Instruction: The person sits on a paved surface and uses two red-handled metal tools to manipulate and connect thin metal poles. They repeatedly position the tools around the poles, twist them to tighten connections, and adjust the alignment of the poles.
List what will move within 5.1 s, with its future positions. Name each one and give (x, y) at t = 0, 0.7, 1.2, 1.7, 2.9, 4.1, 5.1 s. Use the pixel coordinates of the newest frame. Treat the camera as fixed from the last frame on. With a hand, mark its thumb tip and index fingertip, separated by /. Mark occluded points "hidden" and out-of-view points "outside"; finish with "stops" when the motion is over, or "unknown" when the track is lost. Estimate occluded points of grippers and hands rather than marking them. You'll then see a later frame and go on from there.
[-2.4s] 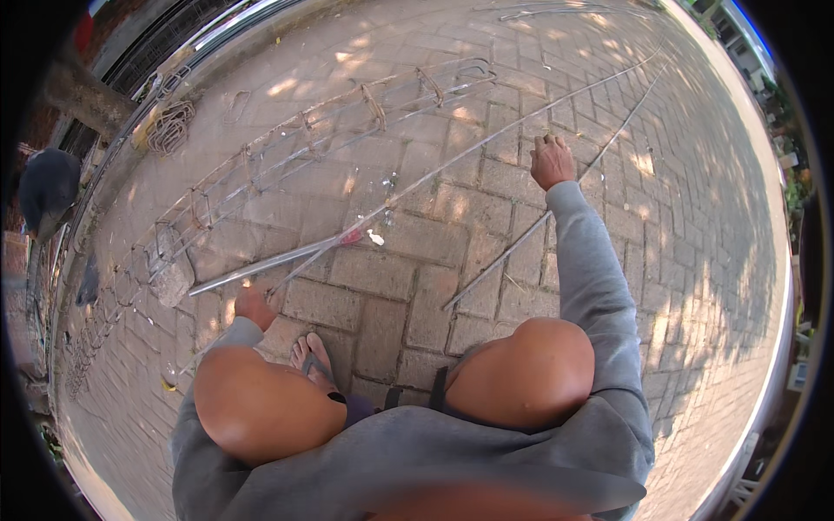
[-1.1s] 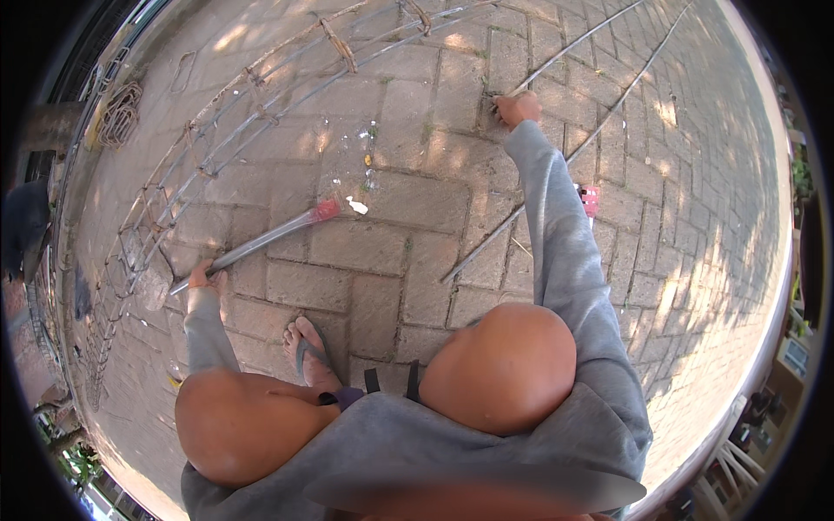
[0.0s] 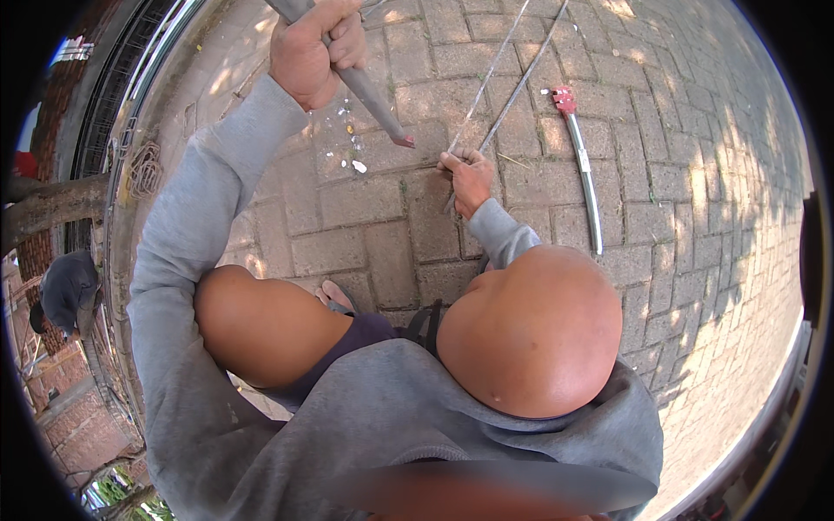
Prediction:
steel rebar bender with red head: (319, 39) (365, 42) (348, 167) (339, 151) (377, 185) (317, 186) (306, 133)
steel rebar bender with red notched head: (584, 167) (584, 167) (584, 167) (584, 167) (530, 99) (493, 316) (448, 317)
long thin steel rod: (498, 59) (492, 63) (491, 64) (532, 8) stops
left hand: (347, 2)/(325, 37) (399, 29)/(371, 53) (379, 183)/(363, 170) (149, 381)/(169, 321) (396, 230)/(403, 155) (283, 218)/(301, 177) (269, 160)/(268, 158)
right hand: (443, 154)/(448, 155) (440, 155)/(446, 158) (443, 164)/(443, 160) (573, 135)/(587, 123) (509, 46)/(508, 75) (531, 337)/(513, 317) (431, 300)/(432, 295)

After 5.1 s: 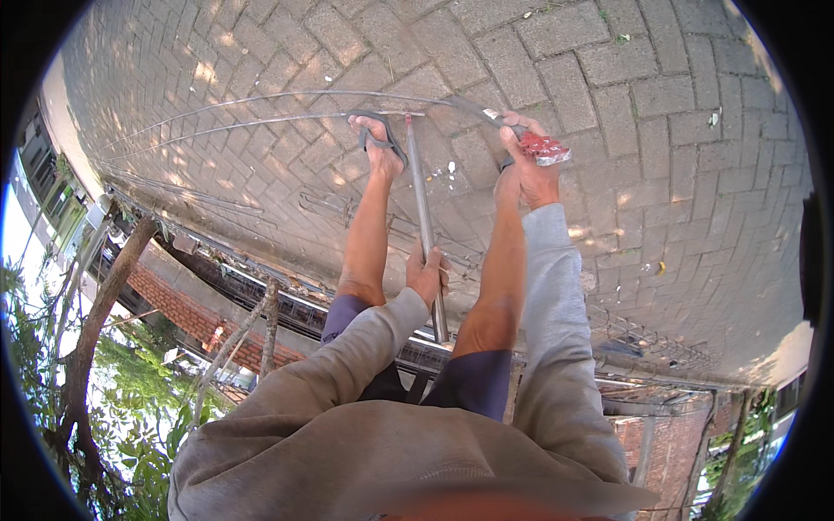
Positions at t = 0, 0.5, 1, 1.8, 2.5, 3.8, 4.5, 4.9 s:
steel rebar bender with red head: (425, 224) (429, 227) (430, 226) (430, 224) (429, 223) (444, 212) (470, 170) (476, 183)
steel rebar bender with red notched head: (506, 126) (506, 128) (509, 126) (490, 119) (483, 134) (497, 132) (465, 93) (478, 116)
long thin steel rod: (254, 122) (254, 122) (254, 122) (254, 122) (254, 122) (254, 122) (297, 91) (263, 107)
left hand: (438, 249)/(439, 248) (447, 258)/(449, 254) (449, 259)/(450, 254) (453, 255)/(451, 249) (451, 251)/(449, 244) (469, 241)/(463, 241) (492, 235)/(477, 221) (503, 227)/(487, 220)
right hand: (504, 132)/(507, 124) (545, 130)/(542, 128) (552, 124)/(547, 126) (533, 135)/(535, 115) (518, 153)/(525, 144) (526, 145)/(545, 147) (487, 130)/(518, 146) (501, 156)/(525, 154)

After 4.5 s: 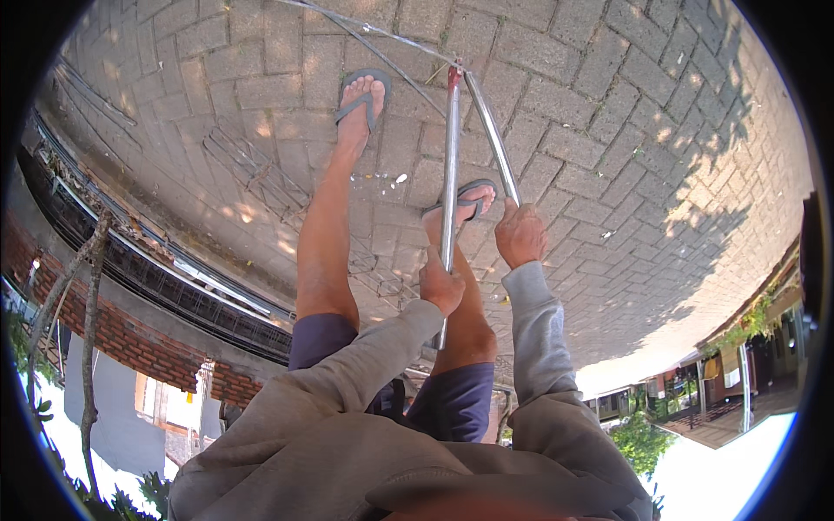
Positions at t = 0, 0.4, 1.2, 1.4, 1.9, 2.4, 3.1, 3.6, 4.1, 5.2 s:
steel rebar bender with red head: (450, 208) (451, 222) (410, 204) (408, 199) (412, 182) (413, 160) (402, 149) (384, 127) (339, 149) (369, 194)
steel rebar bender with red notched head: (500, 156) (481, 168) (563, 195) (564, 191) (494, 121) (537, 101) stops
long thin steel rod: (326, 13) (267, 0) (306, 18) (360, 28) (395, 14) outside outside outside (81, 47) hidden
left hand: (452, 272)/(438, 254) (465, 270)/(446, 256) (413, 246)/(397, 233) (414, 247)/(397, 235) (417, 226)/(395, 217) (414, 210)/(401, 209) (403, 206)/(391, 206) (418, 182)/(410, 187) (404, 169)/(405, 180) (389, 192)/(382, 196)
right hand: (507, 203)/(515, 222) (484, 212)/(497, 217) (559, 205)/(549, 202) (577, 195)/(558, 181) (479, 103)/(494, 88) (511, 69)/(530, 61) (438, 88)/(441, 93) (430, 188)/(425, 180) (313, 331)/(332, 320) (359, 319)/(381, 297)

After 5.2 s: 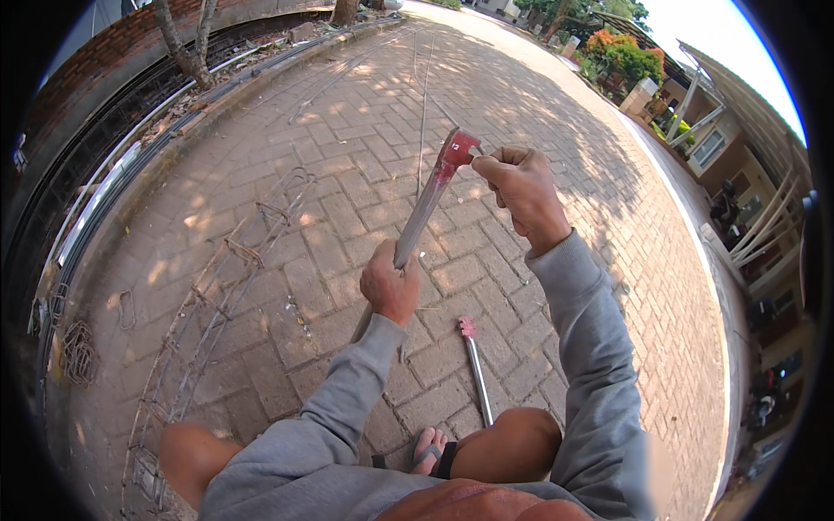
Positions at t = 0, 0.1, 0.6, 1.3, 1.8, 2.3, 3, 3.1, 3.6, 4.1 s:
steel rebar bender with red head: (409, 238) (412, 240) (411, 253) (393, 278) (379, 293) (364, 300) (369, 327) (367, 322) (338, 315) (328, 319)
long thin steel rod: (430, 98) (426, 100) (415, 108) (416, 121) (417, 146) (410, 150) (432, 157) (425, 154) (387, 144) (366, 136)
left hand: (414, 254)/(402, 255) (415, 254)/(404, 256) (413, 273)/(406, 276) (413, 270)/(403, 280) (393, 292)/(381, 299) (382, 296)/(370, 306) (383, 286)/(384, 301) (376, 263)/(382, 285) (345, 308)/(341, 334) (332, 306)/(335, 337)
right hand: (478, 159)/(485, 175) (472, 161)/(480, 176) (448, 186)/(451, 198) (420, 207)/(424, 215) (412, 246)/(415, 252) (441, 254)/(442, 273) (404, 252)/(401, 265) (397, 252)/(395, 265) (368, 259)/(373, 272) (353, 251)/(360, 263)

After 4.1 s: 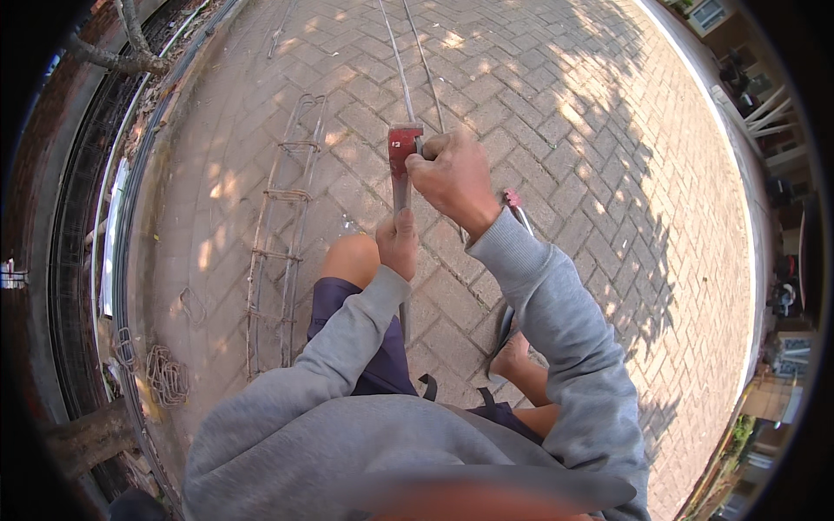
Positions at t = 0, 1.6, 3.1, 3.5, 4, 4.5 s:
steel rebar bender with red head: (401, 228) (353, 241) (396, 238) (394, 239) (398, 240) (406, 238)
steel rebar bender with red notched head: (525, 227) (537, 253) (527, 232) (542, 173) (548, 164) (549, 165)
long thin steel rod: (397, 59) (361, 85) (386, 72) (384, 70) (386, 67) (391, 65)
left hand: (404, 216)/(410, 242) (354, 135)/(357, 146) (409, 138)/(417, 142) (408, 136)/(415, 139) (419, 135)/(423, 138) (419, 138)/(426, 140)
right hand: (421, 166)/(428, 175) (515, 244)/(522, 241) (546, 182)/(541, 204) (666, 65)/(634, 124) (700, 63)/(683, 131) (692, 68)/(669, 122)

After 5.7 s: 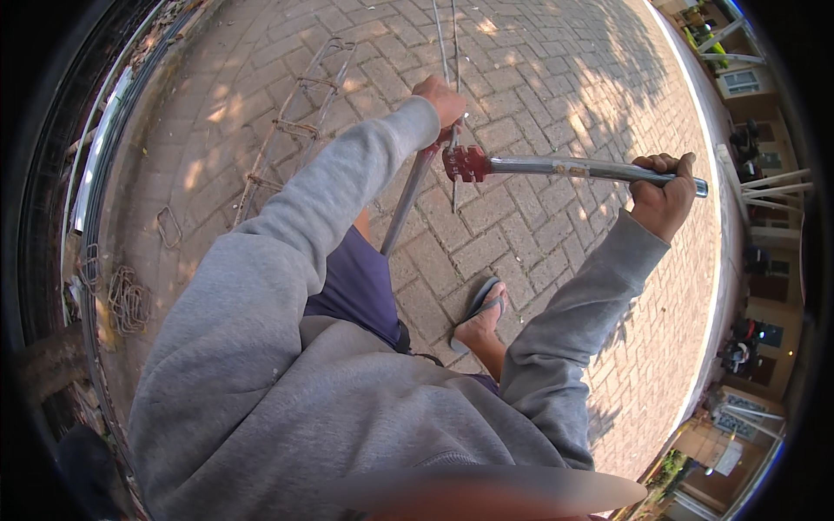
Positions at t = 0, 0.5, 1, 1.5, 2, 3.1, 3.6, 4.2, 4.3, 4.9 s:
steel rebar bender with red head: (408, 193) (409, 192) (413, 192) (418, 194) (416, 199) (409, 204) (403, 205) (393, 194) stops
steel rebar bender with red notched head: (577, 168) (583, 152) (595, 155) (605, 200) (587, 192) (572, 227) (498, 255) (530, 233) (534, 228) (504, 230)
long thin steel rod: (440, 36) (440, 36) (444, 35) (451, 35) (451, 39) (443, 35) (434, 36) (428, 35) (424, 39) (419, 38)
left hand: (451, 104)/(457, 115) (452, 108)/(449, 117) (454, 104)/(456, 115) (466, 109)/(466, 119) (465, 122)/(457, 127) (458, 111)/(450, 120) (444, 108)/(438, 115) (430, 96)/(433, 105) (425, 95)/(424, 105) (423, 94)/(419, 105)
right hand: (693, 158)/(671, 160) (703, 131)/(685, 142) (724, 133)/(704, 148) (747, 215)/(698, 226) (736, 215)/(700, 241) (777, 346)/(693, 386) (529, 448)/(506, 432) (688, 326)/(635, 340) (698, 327)/(645, 345) (669, 349)/(608, 368)

